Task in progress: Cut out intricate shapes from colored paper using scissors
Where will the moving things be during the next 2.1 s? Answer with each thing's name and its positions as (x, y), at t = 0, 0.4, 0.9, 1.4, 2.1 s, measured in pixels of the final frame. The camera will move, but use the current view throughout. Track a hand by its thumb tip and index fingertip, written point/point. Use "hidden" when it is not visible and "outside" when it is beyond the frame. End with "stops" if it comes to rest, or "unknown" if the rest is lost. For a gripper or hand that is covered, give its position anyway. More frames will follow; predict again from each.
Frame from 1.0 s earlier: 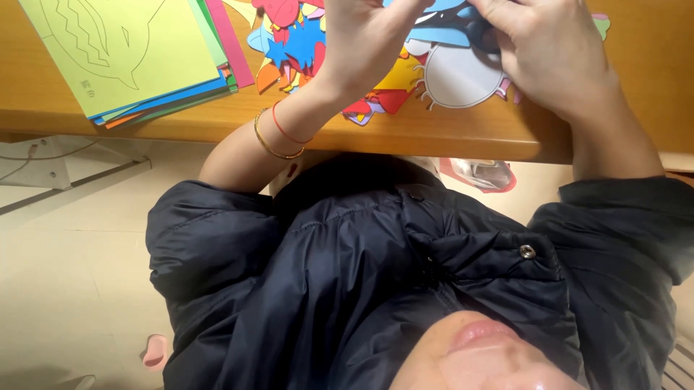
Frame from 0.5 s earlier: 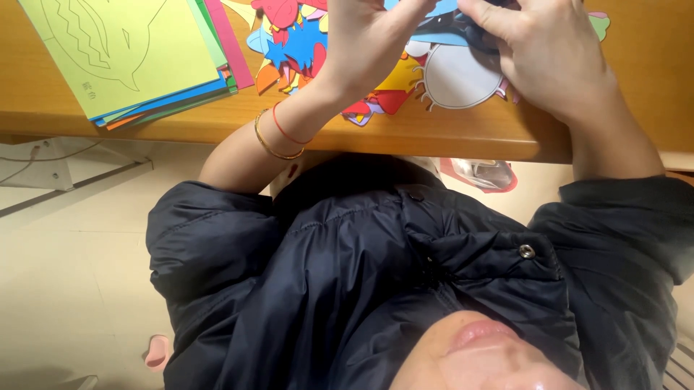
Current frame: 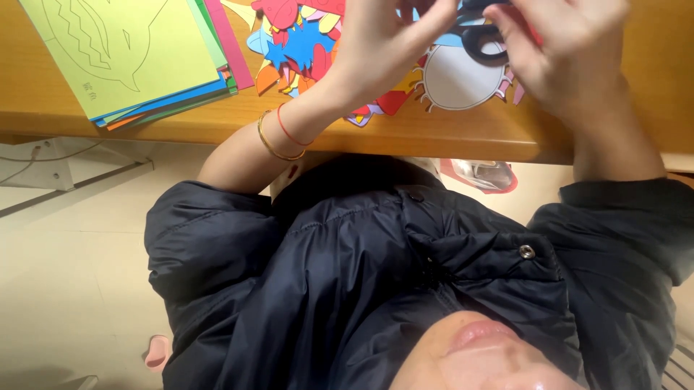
small light blue paper piece: hidden (477, 10) (485, 7) (489, 7) (490, 4)
left hand: outside/(433, 14) (470, 2)/(460, 25) (473, 16)/(473, 23) (473, 17)/(478, 21) (473, 6)/(465, 17)
right hand: (496, 4)/(508, 6) (478, 13)/outside (496, 15)/(485, 10) (505, 4)/(492, 32) outside/(519, 3)

